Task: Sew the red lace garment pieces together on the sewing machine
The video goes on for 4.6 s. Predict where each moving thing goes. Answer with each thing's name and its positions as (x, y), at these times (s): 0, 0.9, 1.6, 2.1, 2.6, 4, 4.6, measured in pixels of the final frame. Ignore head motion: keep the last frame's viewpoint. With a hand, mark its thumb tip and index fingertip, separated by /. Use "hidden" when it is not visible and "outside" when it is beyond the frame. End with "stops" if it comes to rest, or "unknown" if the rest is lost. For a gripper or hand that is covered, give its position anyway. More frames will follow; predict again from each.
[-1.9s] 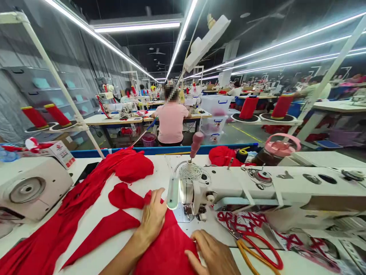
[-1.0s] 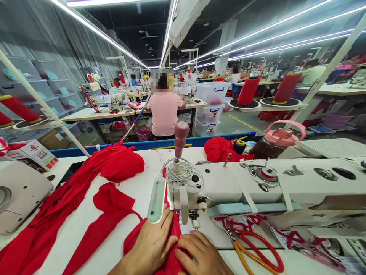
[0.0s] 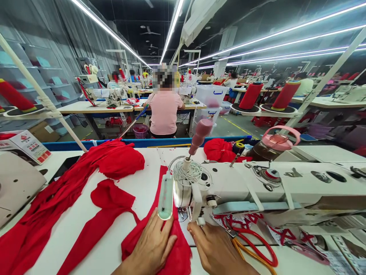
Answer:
red lace garment with long band: (166, 246) (168, 248) (168, 247) (165, 249) (145, 263) outside (195, 273)
left hand: (173, 235)/(173, 216) (173, 236)/(180, 220) (172, 228)/(179, 217) (172, 220)/(179, 212) (144, 253)/(150, 234) outside outside
right hand: (201, 236)/(189, 233) (181, 240)/(180, 218) (184, 244)/(179, 231) (184, 243)/(180, 232) (176, 245)/(169, 250) outside outside

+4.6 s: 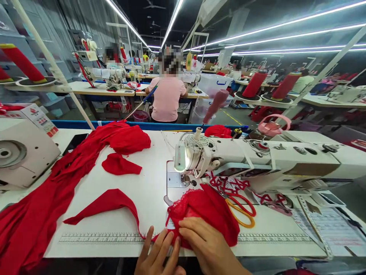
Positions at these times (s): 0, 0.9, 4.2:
red lace garment with long band: (197, 214) (196, 214) (222, 203)
left hand: (184, 270)/(180, 240) (183, 255)/(178, 236) (152, 195)/(156, 185)
right hand: (193, 234)/(182, 231) (191, 232)/(180, 226) (237, 203)/(220, 192)

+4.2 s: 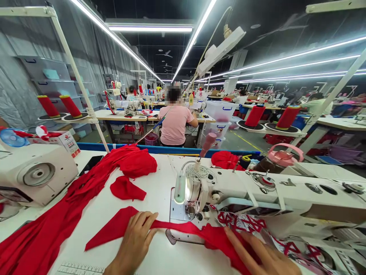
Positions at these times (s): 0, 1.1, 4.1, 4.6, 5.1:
red lace garment with long band: (229, 244) (250, 256) hidden hidden (254, 260)
red lace cup piece: (126, 189) (126, 189) (116, 193) (141, 228) outside
left hand: (153, 225)/(159, 214) (141, 216)/(152, 206) (111, 186)/(115, 179) unknown
right hand: (248, 247)/(226, 230) (214, 250)/(198, 244) outside/(12, 250) unknown

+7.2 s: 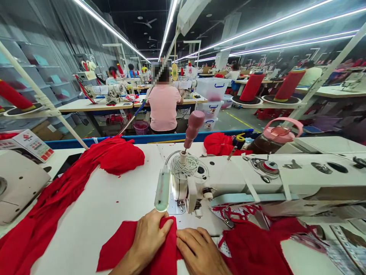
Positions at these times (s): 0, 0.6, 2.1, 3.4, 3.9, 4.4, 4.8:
red lace garment with long band: (249, 248) (253, 253) (253, 244) (256, 255) (257, 257) (253, 252) (251, 252)
red lace cup piece: (164, 251) (163, 251) (159, 231) (157, 226) (159, 222) (157, 216) (156, 210)
left hand: (167, 217)/(168, 223) (168, 215)/(166, 222) (175, 217)/(182, 210) (153, 234)/(168, 229) (173, 225)/(181, 227) (171, 222)/(181, 218) (175, 216)/(182, 217)
right hand: (183, 244)/(175, 239) (186, 246)/(176, 242) (195, 220)/(190, 220) (183, 261)/(185, 252) outside/(180, 254) (181, 273)/(180, 246) (179, 267)/(177, 236)

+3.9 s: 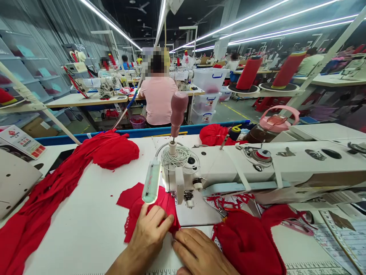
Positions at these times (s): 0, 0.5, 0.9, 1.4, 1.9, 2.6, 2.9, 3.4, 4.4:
red lace garment with long band: (247, 243) (243, 235) (241, 235) (240, 237) (241, 243) (236, 232) (235, 229) (234, 227) (227, 233)
red lace cup piece: (152, 214) (150, 209) (149, 203) (146, 196) (147, 199) (149, 207) (148, 207) (149, 201) (152, 195)
left hand: (165, 216)/(174, 218) (164, 214)/(174, 209) (168, 207)/(176, 208) (157, 205)/(171, 211) (157, 213)/(172, 212) (170, 215)/(176, 214) (169, 212)/(175, 209) (165, 204)/(175, 201) (163, 205)/(173, 202)
right hand: (171, 265)/(172, 244) (174, 261)/(173, 236) (171, 255)/(169, 227) (215, 255)/(204, 260) (190, 256)/(184, 255) (176, 252)/(175, 232) (178, 245)/(175, 228) (179, 243)/(174, 215) (177, 243)/(171, 217)

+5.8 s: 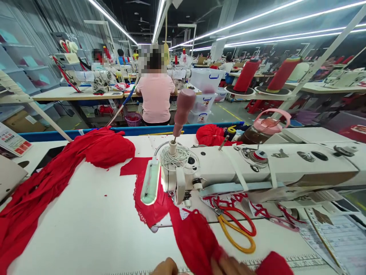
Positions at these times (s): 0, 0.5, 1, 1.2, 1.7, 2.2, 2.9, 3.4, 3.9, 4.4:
red lace garment with long band: (199, 242) (178, 258) (133, 254) (146, 251) (145, 245) (139, 245) (140, 241) (139, 244) stops

